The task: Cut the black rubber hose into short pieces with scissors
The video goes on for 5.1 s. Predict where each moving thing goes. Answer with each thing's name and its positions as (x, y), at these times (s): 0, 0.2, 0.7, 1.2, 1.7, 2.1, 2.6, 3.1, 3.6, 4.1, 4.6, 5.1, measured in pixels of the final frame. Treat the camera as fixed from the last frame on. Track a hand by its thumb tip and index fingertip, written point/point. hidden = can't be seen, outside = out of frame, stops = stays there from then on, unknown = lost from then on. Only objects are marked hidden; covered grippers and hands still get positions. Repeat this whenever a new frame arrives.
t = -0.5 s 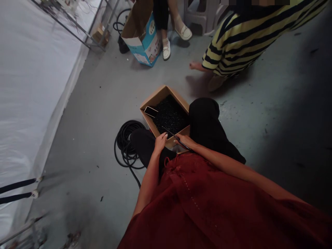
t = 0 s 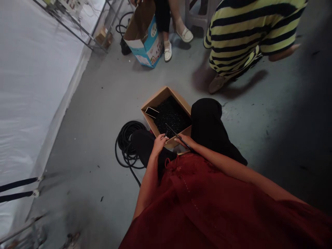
left hand: (167, 136)/(167, 134) (164, 136)/(164, 133) (164, 137)/(164, 133) (166, 138)/(167, 135) (165, 137)/(167, 140) (165, 139)/(167, 138) (167, 140)/(168, 138) (167, 140)/(168, 136) (167, 136)/(169, 141) stops

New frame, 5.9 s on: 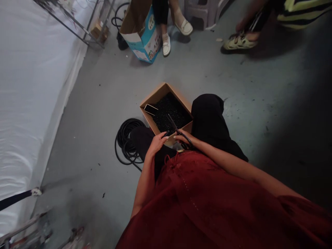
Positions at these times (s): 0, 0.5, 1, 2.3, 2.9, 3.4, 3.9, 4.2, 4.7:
left hand: (168, 137)/(170, 135) (173, 141)/(175, 135) (172, 143)/(173, 138) (164, 135)/(164, 131) (166, 136)/(166, 132) (166, 136)/(167, 132) (166, 134)/(168, 136) (166, 136)/(167, 135) (166, 137)/(166, 136)

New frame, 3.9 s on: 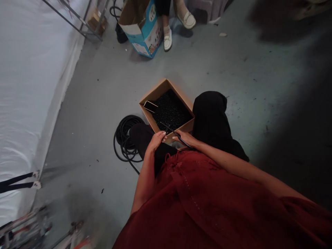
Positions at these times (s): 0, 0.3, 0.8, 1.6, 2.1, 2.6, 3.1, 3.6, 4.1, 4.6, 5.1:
left hand: (167, 132)/(168, 134) (166, 134)/(167, 133) (166, 135)/(166, 133) (166, 133)/(166, 132) (164, 131)/(164, 127) (163, 133)/(166, 128) (165, 134)/(167, 128) (157, 132)/(157, 127) (160, 131)/(161, 128) (165, 132)/(167, 129) (167, 132)/(168, 129)

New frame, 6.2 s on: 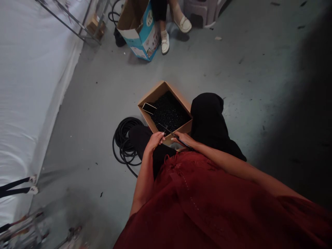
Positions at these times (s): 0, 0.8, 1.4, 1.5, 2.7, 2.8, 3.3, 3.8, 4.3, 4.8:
large black scissors: (174, 136) (175, 133) (174, 133) (174, 133) (154, 74) (150, 72) (159, 63) (149, 77) (152, 76) (149, 81)
coiled black rubber hose: (123, 138) (122, 140) (122, 143) (121, 143) (112, 116) (112, 115) (113, 115) (113, 114) (115, 111) (114, 110)
left hand: (165, 133)/(165, 137) (163, 132)/(164, 134) (119, 122)/(118, 117) (117, 117)/(116, 112) (152, 89)/(149, 80) (149, 88)/(147, 80) (144, 98)/(145, 94) (144, 95)/(146, 92) (143, 89)/(147, 88) (135, 85)/(137, 82)
right hand: (172, 139)/(173, 138) (173, 137)/(175, 137) (172, 137)/(176, 139) (172, 136)/(176, 138) (149, 82)/(152, 79) (146, 81)/(149, 78) (152, 68)/(157, 65) (145, 84)/(147, 80) (147, 82)/(149, 80) (146, 87)/(147, 84)

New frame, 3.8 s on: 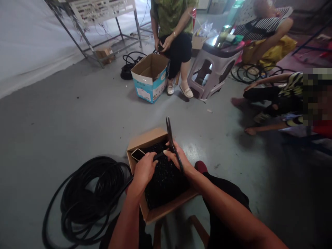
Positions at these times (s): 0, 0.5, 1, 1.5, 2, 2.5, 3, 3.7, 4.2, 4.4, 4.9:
large black scissors: (172, 144) (176, 144) (170, 149) (168, 156) (169, 158) (170, 158) (171, 160) (171, 162) (174, 162) stops
coiled black rubber hose: (93, 195) (102, 192) (101, 193) (103, 192) (107, 189) (107, 188) (110, 186) (113, 185) stops
left hand: (156, 161)/(158, 156) (159, 156)/(163, 153) (150, 148)/(151, 142) (153, 150)/(154, 144) (156, 152)/(158, 145) (157, 153)/(160, 147) (161, 154)/(162, 151) (163, 156)/(164, 162) (163, 156)/(162, 152) (163, 156)/(161, 153) (163, 159)/(161, 158)
right hand: (165, 152)/(167, 146) (169, 151)/(170, 146) (166, 157)/(165, 149) (166, 164)/(164, 155) (165, 166)/(164, 157) (165, 166)/(164, 158) (167, 164)/(167, 161) (169, 167)/(172, 165) (170, 167)/(171, 163) (169, 167)/(171, 164) (170, 168)/(173, 169)

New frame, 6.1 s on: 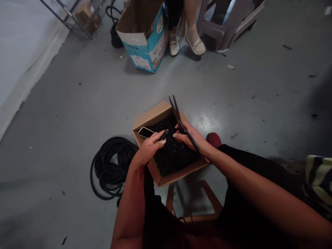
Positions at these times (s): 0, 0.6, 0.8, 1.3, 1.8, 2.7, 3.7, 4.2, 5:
large black scissors: (181, 124) (181, 123) (180, 123) (183, 121) (171, 138) (172, 140) (170, 142) (171, 143) (171, 145)
coiled black rubber hose: (114, 166) (116, 165) (116, 165) (113, 166) (106, 169) (110, 166) stops
left hand: (166, 141)/(168, 130) (171, 143)/(166, 124) (172, 143)/(168, 126) (163, 135)/(164, 133) (149, 129)/(152, 127) (157, 133)/(159, 129) (158, 134)/(158, 143) (159, 138)/(162, 135) (159, 141)/(160, 141)
right hand: (174, 135)/(176, 129) (174, 136)/(173, 126) (174, 136)/(173, 126) (175, 130)/(176, 123) (166, 147)/(167, 137) (165, 148)/(167, 139) (168, 146)/(172, 145) (166, 150)/(170, 147) (168, 149)/(173, 149)

